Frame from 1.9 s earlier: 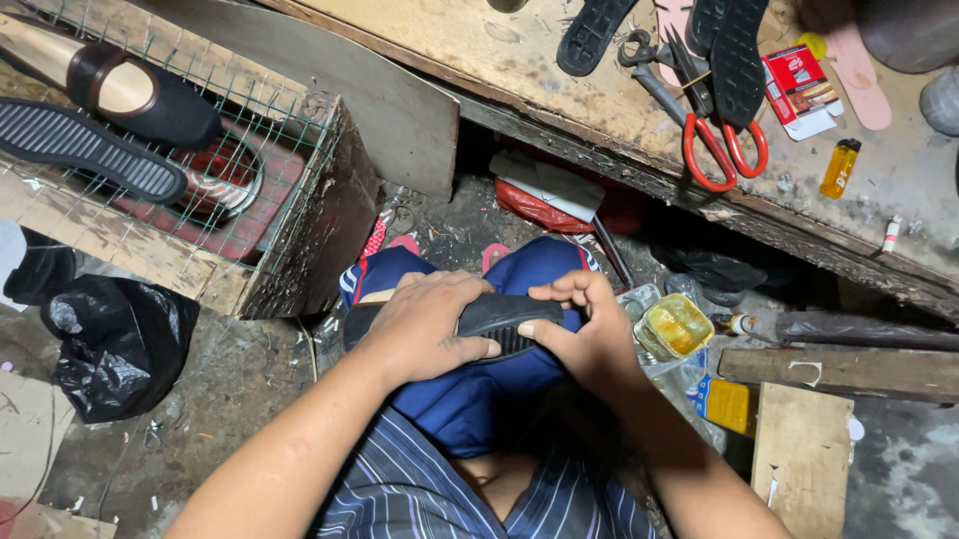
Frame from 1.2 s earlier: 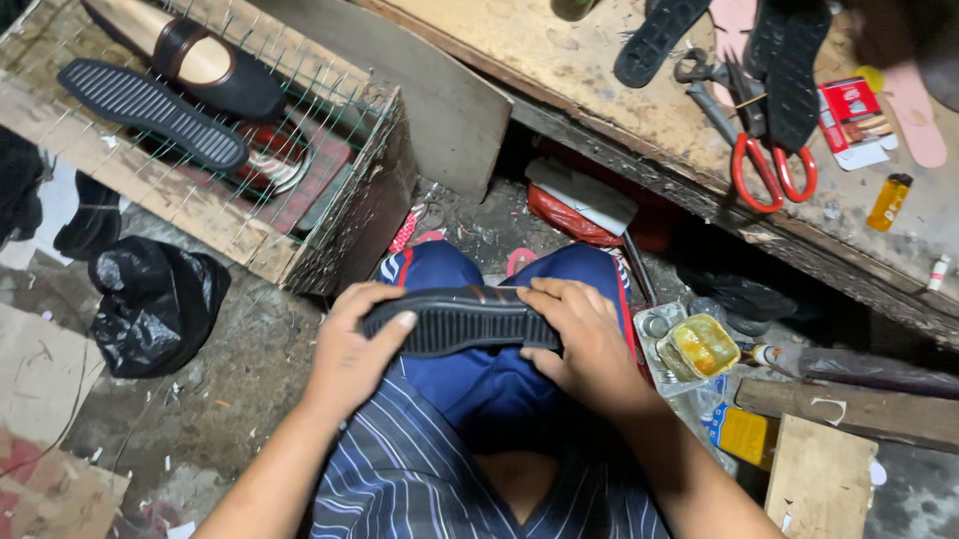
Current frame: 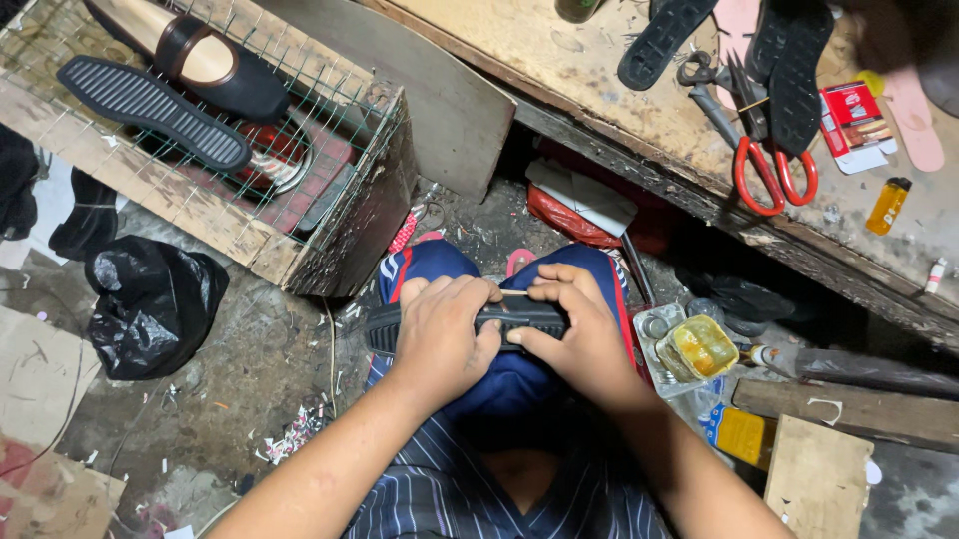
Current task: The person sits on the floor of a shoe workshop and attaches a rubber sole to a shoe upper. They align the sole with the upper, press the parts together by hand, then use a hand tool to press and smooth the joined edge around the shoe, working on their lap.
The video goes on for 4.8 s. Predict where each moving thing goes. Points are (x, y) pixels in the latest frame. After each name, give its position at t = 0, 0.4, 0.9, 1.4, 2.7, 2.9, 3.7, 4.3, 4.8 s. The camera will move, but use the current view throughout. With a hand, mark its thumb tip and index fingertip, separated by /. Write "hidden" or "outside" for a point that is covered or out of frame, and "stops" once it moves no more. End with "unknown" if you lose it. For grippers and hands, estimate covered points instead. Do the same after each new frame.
black shoe with brown strap and ribbed rubber sole: (487, 320) (497, 322) (501, 323) (501, 325) (461, 325) (466, 328) (446, 330) (459, 323) (494, 307)
left hand: (493, 327)/(495, 302) (500, 330)/(507, 293) (517, 339)/(504, 311) (517, 336)/(505, 311) (450, 329)/(438, 314) (451, 333)/(437, 319) (422, 336)/(405, 321) (457, 346)/(439, 289) (518, 332)/(508, 254)
right hand: (517, 336)/(537, 293) (533, 336)/(548, 314) (532, 345)/(542, 294) (540, 347)/(542, 308) (477, 330)/(490, 312) (479, 334)/(491, 297) (446, 329)/(459, 306) (495, 323)/(488, 290) (510, 323)/(525, 305)

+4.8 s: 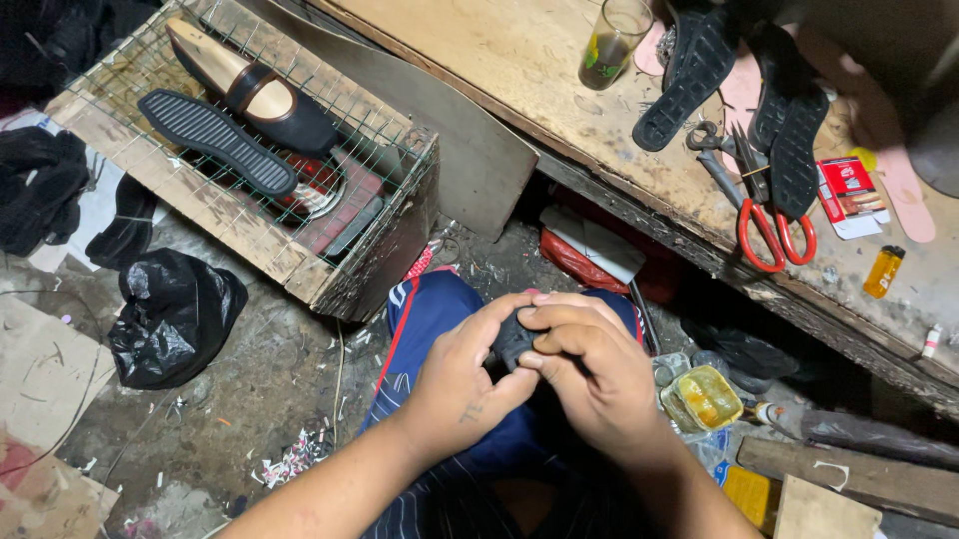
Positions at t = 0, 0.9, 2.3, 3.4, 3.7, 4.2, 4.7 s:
black shoe with brown strap and ribbed rubber sole: (514, 340) (501, 353) (490, 356) (477, 341) (542, 327) (538, 350) (539, 354)
left hand: (534, 365)/(530, 292) (504, 372)/(496, 308) (476, 356)/(474, 332) (458, 362)/(427, 281) (529, 379)/(540, 296) (537, 378)/(558, 328) (543, 384)/(564, 333)
right hand: (528, 356)/(543, 340) (519, 366)/(519, 326) (494, 370)/(511, 334) (509, 341)/(505, 311) (563, 340)/(588, 294) (578, 363)/(587, 333) (588, 367)/(601, 355)

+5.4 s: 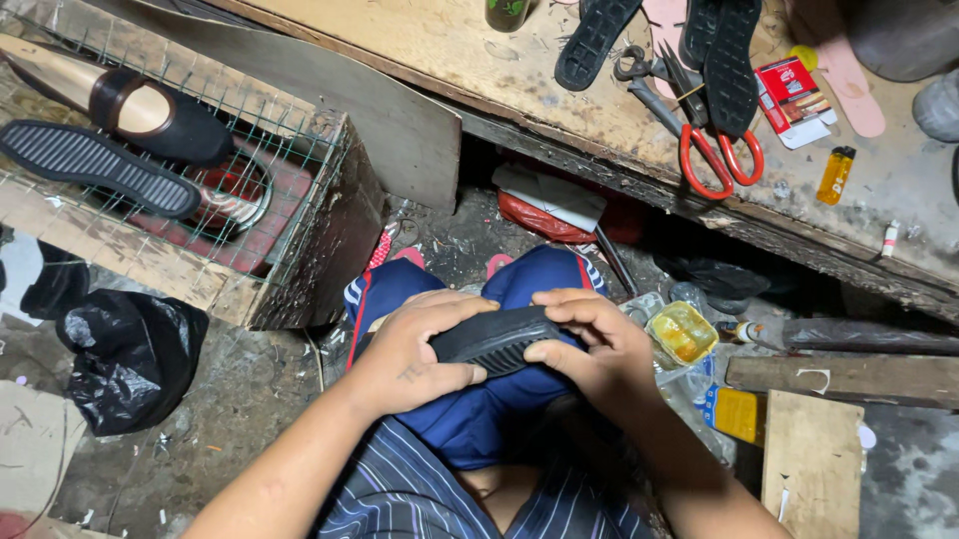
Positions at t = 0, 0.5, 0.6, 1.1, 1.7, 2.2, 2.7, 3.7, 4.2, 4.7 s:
black shoe with brown strap and ribbed rubber sole: (482, 338) (479, 351) (479, 352) (470, 350) (472, 318) (444, 324) (441, 324) (475, 303) stops
cobbler's hammer with wooden handle: hidden hidden hidden hidden hidden hidden hidden (595, 393) (683, 359) (490, 332)
left hand: (475, 382)/(489, 313) (479, 392)/(497, 325) (481, 392)/(496, 324) (462, 393)/(475, 322) (420, 349)/(401, 288) (426, 349)/(419, 305) (428, 349)/(416, 313) (423, 304)/(417, 285) stops
right hand: (536, 356)/(553, 317) (542, 360)/(559, 339) (545, 354)/(568, 326) (524, 374)/(525, 312) (565, 294)/(561, 279) (477, 334)/(476, 307) (475, 326)/(487, 301) (606, 447)/(617, 436) (606, 435)/(629, 361) (495, 391)/(507, 350)

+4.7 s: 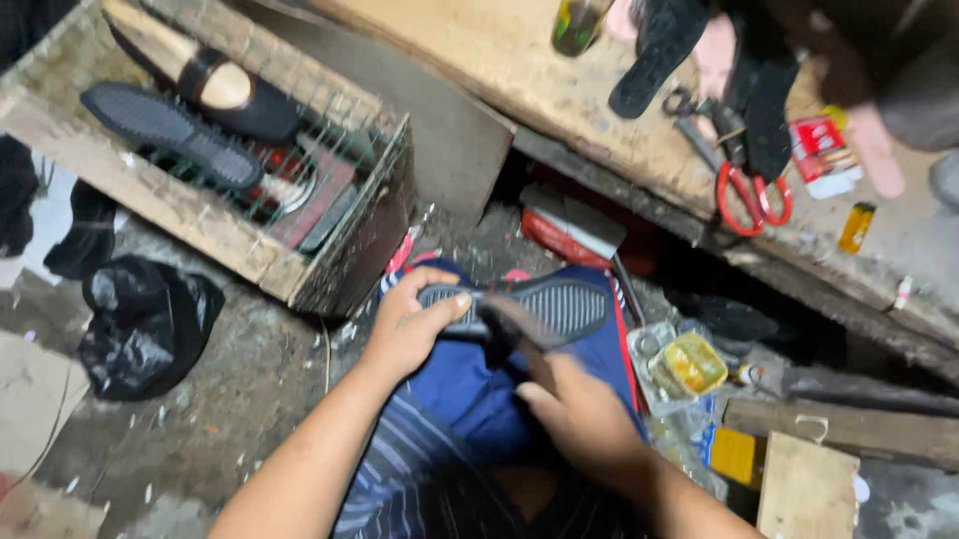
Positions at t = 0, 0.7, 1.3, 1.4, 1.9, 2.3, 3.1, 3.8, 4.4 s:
black shoe with brown strap and ribbed rubber sole: (512, 308) (509, 315) (508, 309) (507, 312) (508, 308) (471, 362) (465, 363) (466, 357) (472, 357)
cobbler's hammer with wooden handle: (524, 337) (618, 352) (632, 328) (659, 314) (656, 377) (576, 356) (550, 342) (516, 304) (549, 305)
left hand: (463, 303)/(457, 288) (464, 307)/(459, 287) (455, 337)/(447, 279) (455, 340)/(447, 281) (456, 332)/(453, 276) (452, 315)/(454, 286) (434, 291)/(443, 280) (462, 309)/(464, 304) (448, 285)/(446, 319)
right hand: (526, 393)/(537, 356) (618, 408)/(627, 410) (628, 397)/(632, 404) (636, 403)/(625, 397) (606, 402)/(603, 372) (558, 364)/(551, 356) (513, 359)/(520, 352) (484, 333)/(501, 331) (521, 310)/(527, 325)

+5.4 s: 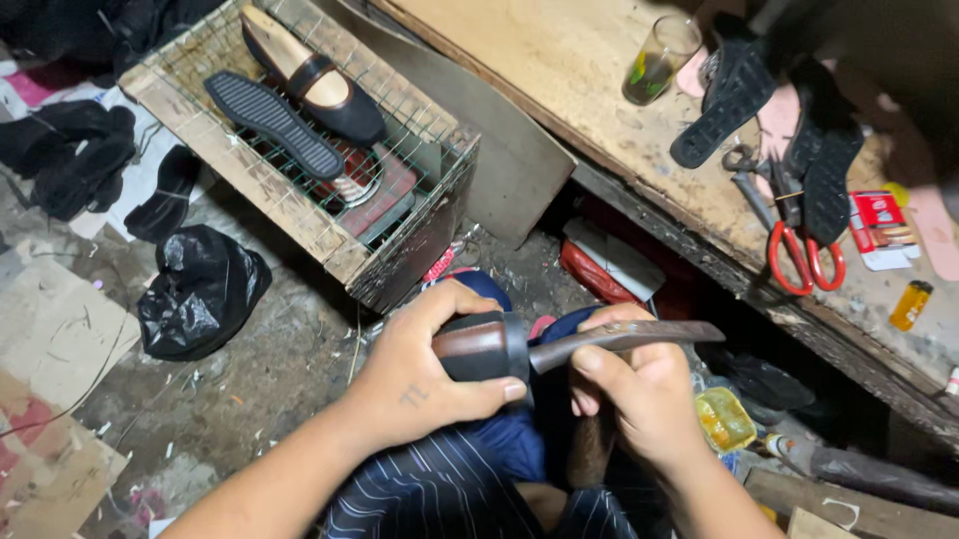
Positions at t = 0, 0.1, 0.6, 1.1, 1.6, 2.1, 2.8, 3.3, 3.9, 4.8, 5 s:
black shoe with brown strap and ribbed rubber sole: (482, 347) (490, 345) (509, 379) (458, 377) (459, 305) (460, 300) (455, 276) (491, 389) (490, 375) (497, 366) (499, 378)
cobbler's hammer with wooden handle: (611, 338) (622, 340) (592, 368) (579, 423) (579, 355) (547, 334) (544, 336) (603, 397) (573, 359) (571, 337) (568, 308)
left hand: (507, 397)/(484, 328) (517, 391)/(491, 309) (525, 425)/(513, 358) (443, 387)/(473, 372) (472, 344)/(456, 299) (476, 345)/(466, 298) (473, 351)/(453, 287) (450, 285)/(487, 309) (460, 275)/(490, 307) (472, 263)/(507, 291) (480, 264)/(508, 297)
right hand: (589, 356)/(591, 337) (593, 355)/(595, 334) (592, 360)/(592, 355) (526, 450)/(541, 423) (536, 363)/(549, 365) (525, 327)/(534, 347) (516, 362)/(523, 315) (582, 406)/(576, 398) (531, 367)/(540, 364) (542, 339)/(548, 338) (534, 310)/(541, 319)

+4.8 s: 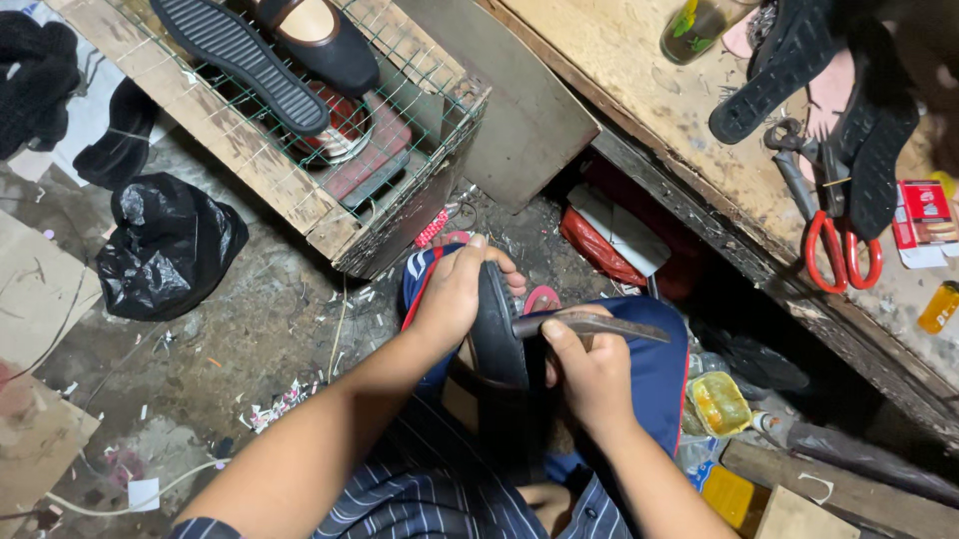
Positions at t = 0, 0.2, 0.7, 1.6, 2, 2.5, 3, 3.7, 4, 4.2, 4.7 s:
black shoe with brown strap and ribbed rubber sole: (498, 352) (499, 363) (500, 361) (529, 361) (563, 367) (554, 380) (553, 389) (547, 376) (551, 371) (555, 381) (552, 370)
cobbler's hammer with wooden handle: (581, 325) (580, 294) (559, 237) (655, 381) (703, 405) (707, 431) (672, 411) (669, 384) (661, 371) (693, 410) (678, 412)
left hand: (475, 238)/(512, 270) (483, 238)/(512, 276) (486, 245)/(513, 277) (559, 383)/(561, 306) (568, 440)/(551, 267) (562, 442)/(572, 368) (558, 450)/(590, 402) (566, 440)/(587, 396) (573, 436)/(591, 383) (577, 439)/(595, 394) (575, 432)/(591, 386)
right hand: (550, 327)/(555, 324) (543, 295)/(549, 303) (524, 246)/(526, 275) (608, 379)/(632, 369) (617, 427)/(677, 391) (654, 441)/(668, 436) (626, 425)/(640, 416) (600, 414)/(614, 402) (599, 402)/(613, 393) (634, 428)/(649, 425) (614, 427)/(637, 418)

